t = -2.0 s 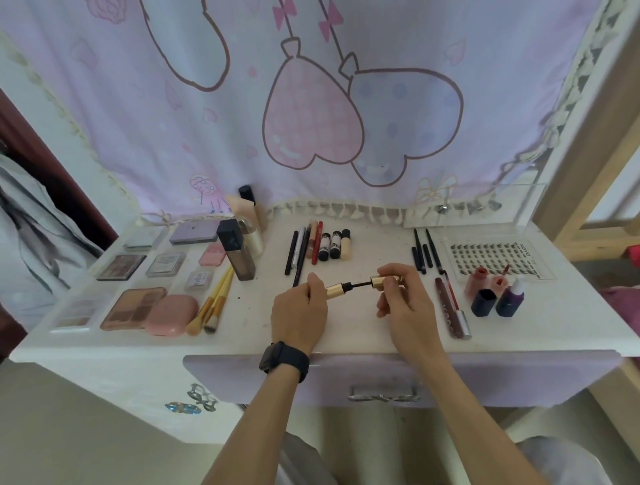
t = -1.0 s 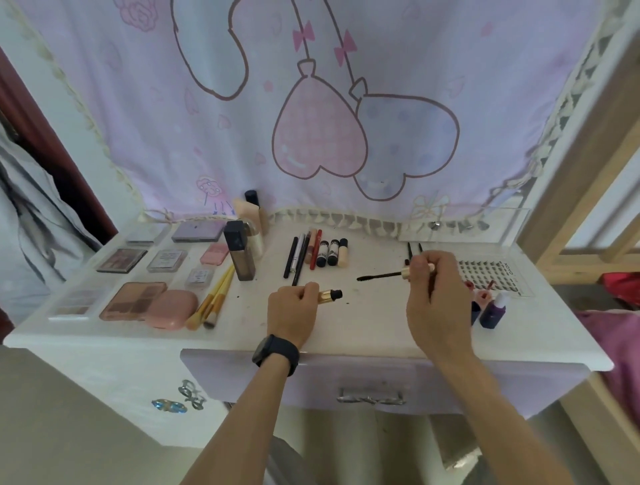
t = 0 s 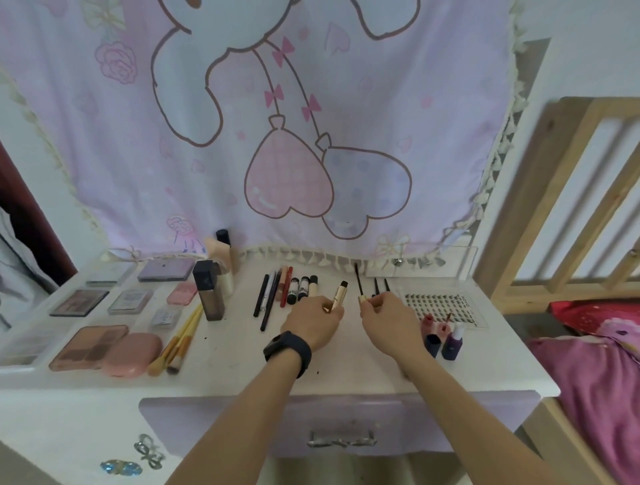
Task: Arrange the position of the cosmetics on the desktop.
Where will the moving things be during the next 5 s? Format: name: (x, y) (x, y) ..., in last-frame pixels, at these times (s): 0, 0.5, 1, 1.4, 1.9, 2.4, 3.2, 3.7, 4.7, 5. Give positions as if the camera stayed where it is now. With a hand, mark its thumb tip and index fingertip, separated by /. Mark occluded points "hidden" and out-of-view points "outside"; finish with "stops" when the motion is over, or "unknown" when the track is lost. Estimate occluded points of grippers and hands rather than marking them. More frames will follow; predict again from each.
gold mascara tube: (339, 296) (344, 295) (356, 300) stops
beige lip gloss tube: (313, 290) (313, 290) (313, 290) (313, 290) (313, 290) (313, 290) (314, 303) (314, 326) (311, 333) (312, 334)
black lip gloss applicator cap: (313, 279) (313, 279) (313, 279) (313, 279) (313, 279) (313, 279) (325, 296) (330, 325) (325, 332) (326, 333)
left hand: (340, 303)/(336, 312) (356, 300)/(341, 310) (355, 306)/(351, 299) (359, 307)/(359, 302) (315, 295)/(320, 287) (319, 291)/(306, 287) (313, 301)/(305, 300) (302, 320)/(312, 323) (297, 314)/(295, 345) (298, 315)/(295, 344)
right hand: (364, 297)/(367, 306) (365, 294)/(367, 300) (372, 313)/(366, 308) (377, 311)/(371, 307) (343, 327)/(339, 310) (336, 357)/(336, 340) (338, 345)/(337, 324) (334, 310)/(330, 328) (334, 319)/(332, 350) (332, 322)/(328, 335)

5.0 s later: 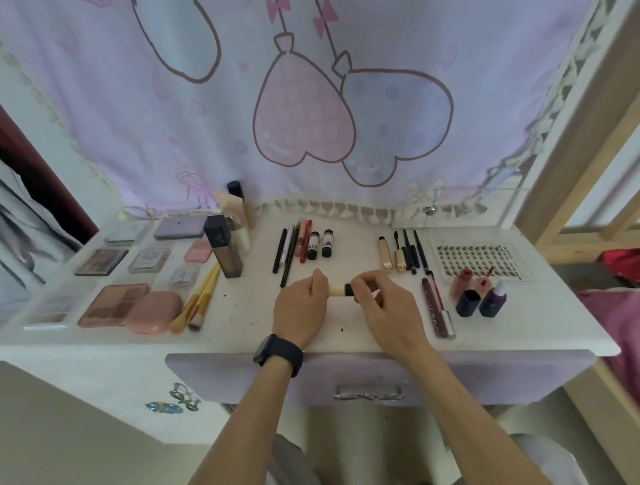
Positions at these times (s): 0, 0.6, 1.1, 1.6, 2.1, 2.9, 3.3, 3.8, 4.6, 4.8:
beige lip gloss tube: (335, 290) (338, 291) (329, 281) (307, 260) (339, 265) (484, 316) stops
black lip gloss applicator cap: (350, 290) (353, 292) (367, 278) (374, 268) (429, 299) (501, 322) stops
left hand: (319, 271)/(317, 301) (319, 272)/(318, 303) (310, 265)/(317, 297) (294, 255)/(308, 278) (345, 261)/(346, 271) (494, 321)/(473, 314) (489, 325)/(467, 327) (481, 321)/(458, 328) (341, 296)/(341, 289) (305, 286)/(306, 278)
right hand: (357, 278)/(352, 291) (358, 281)/(351, 289) (364, 284)/(358, 273) (371, 273)/(372, 265) (426, 303)/(428, 291) (502, 330)/(506, 318) (493, 331)/(501, 324) (493, 331)/(498, 323) (406, 342)/(397, 326) (358, 302)/(351, 280)

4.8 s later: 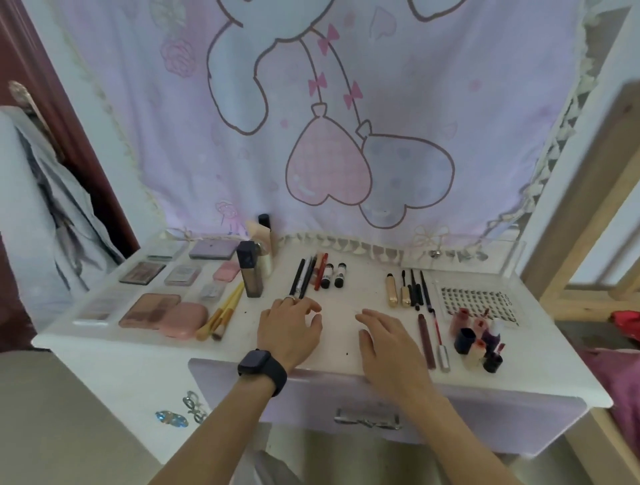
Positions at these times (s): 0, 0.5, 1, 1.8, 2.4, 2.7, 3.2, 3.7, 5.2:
white lip tint tube: (340, 278) (340, 278) (348, 272) (354, 305) (347, 309) (351, 309) (356, 303) (339, 305) (342, 308)
black-and-white lip tint applicator cap: (342, 267) (342, 267) (358, 272) (342, 305) (337, 309) (341, 309) (343, 294) (358, 301) (356, 310)
left hand: (317, 310)/(319, 304) (342, 275)/(330, 269) (349, 269)/(342, 270) (339, 297)/(342, 312) (335, 296)/(335, 315) (333, 293)/(331, 320) (353, 301)/(353, 302) (348, 303)/(353, 293) (336, 289)/(339, 307)
right hand: (363, 329)/(358, 308) (359, 323)/(358, 303) (358, 323)/(356, 303) (365, 290)/(360, 320) (357, 301)/(364, 324) (363, 293)/(361, 325) (369, 298)/(357, 314) (373, 286)/(359, 316) (359, 302)/(352, 307)

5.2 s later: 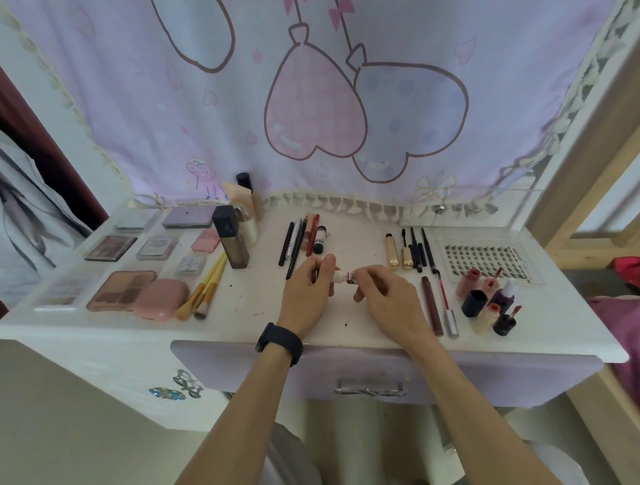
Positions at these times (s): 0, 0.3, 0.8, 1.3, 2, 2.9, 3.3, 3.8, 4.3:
white lip tint tube: (338, 276) (338, 274) (330, 266) (333, 258) (383, 222) (531, 275) (519, 285) stops
black-and-white lip tint applicator cap: (354, 277) (358, 272) (368, 265) (371, 260) (514, 264) (558, 285) (535, 288) stops
left hand: (331, 255)/(335, 275) (328, 255)/(338, 269) (319, 253)/(332, 263) (332, 254)/(336, 252) (388, 218)/(385, 227) (534, 283)/(515, 265) (518, 291)/(507, 277) (520, 293)/(511, 277) (530, 225)/(505, 227)
right hand: (358, 268)/(349, 274) (360, 276)/(354, 264) (370, 270)/(368, 256) (375, 264)/(375, 261) (523, 279)/(500, 267) (551, 286)/(559, 285) (536, 288)/(535, 286) (530, 289)/(529, 290) (573, 301)/(578, 288)

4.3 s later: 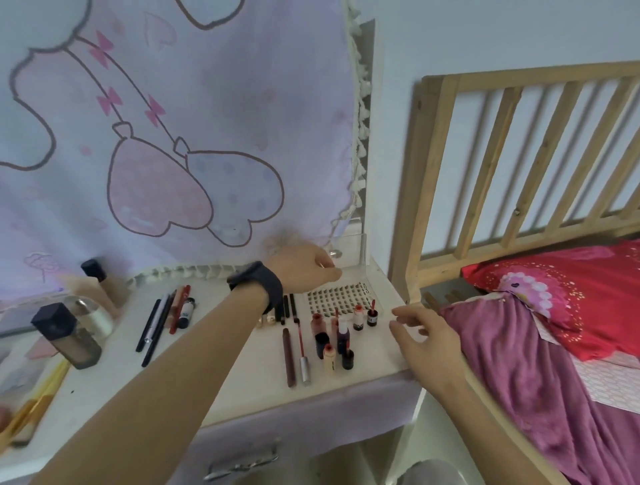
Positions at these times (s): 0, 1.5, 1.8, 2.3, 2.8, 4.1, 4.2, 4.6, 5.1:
white lip tint tube: (185, 316) (192, 313) (185, 324) (210, 354) (204, 350) (192, 359) stops
black-and-white lip tint applicator cap: (190, 302) (200, 301) (201, 321) (201, 355) (196, 345) (211, 356) (212, 357) (212, 356) (215, 352)
left hand: (342, 269)/(332, 272) (182, 315)/(172, 300) (165, 318)/(169, 319) (183, 347)/(197, 366) (174, 330)/(193, 362) (184, 348)/(189, 359) stops
right hand: (392, 324)/(391, 313) (218, 363)/(218, 336) (216, 362)/(218, 335) (215, 337)/(218, 364) (206, 341)/(210, 357) (206, 340)/(209, 367) (206, 350)/(207, 360) (209, 347)/(206, 355) (210, 353)/(207, 350)

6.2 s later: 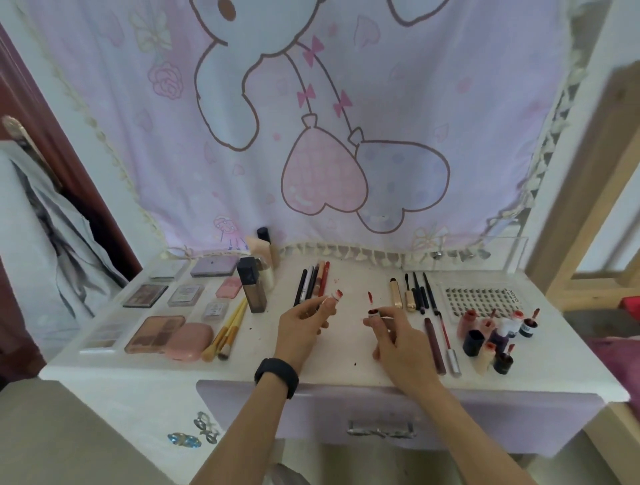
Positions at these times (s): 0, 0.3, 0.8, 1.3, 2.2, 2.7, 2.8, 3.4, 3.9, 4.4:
white lip tint tube: (331, 301) (345, 299) (546, 387) (558, 366) (528, 343) stops
black-and-white lip tint applicator cap: (374, 314) (409, 323) (597, 381) (572, 359) (543, 345) stops
left hand: (333, 298)/(335, 299) (347, 294)/(347, 300) (556, 389)/(546, 390) (566, 363)/(547, 366) (528, 351)/(518, 356) (527, 351)/(516, 358) (529, 353)/(516, 358) (560, 407)/(553, 393) (415, 388)/(419, 377) (311, 306)/(309, 298)
right hand: (372, 316)/(370, 313) (408, 324)/(405, 317) (590, 380)/(599, 377) (571, 361)/(566, 357) (543, 345)/(534, 342) (542, 345)/(533, 339) (543, 346)/(536, 337) (601, 409)/(587, 389) (467, 405)/(453, 383) (364, 329)/(361, 310)

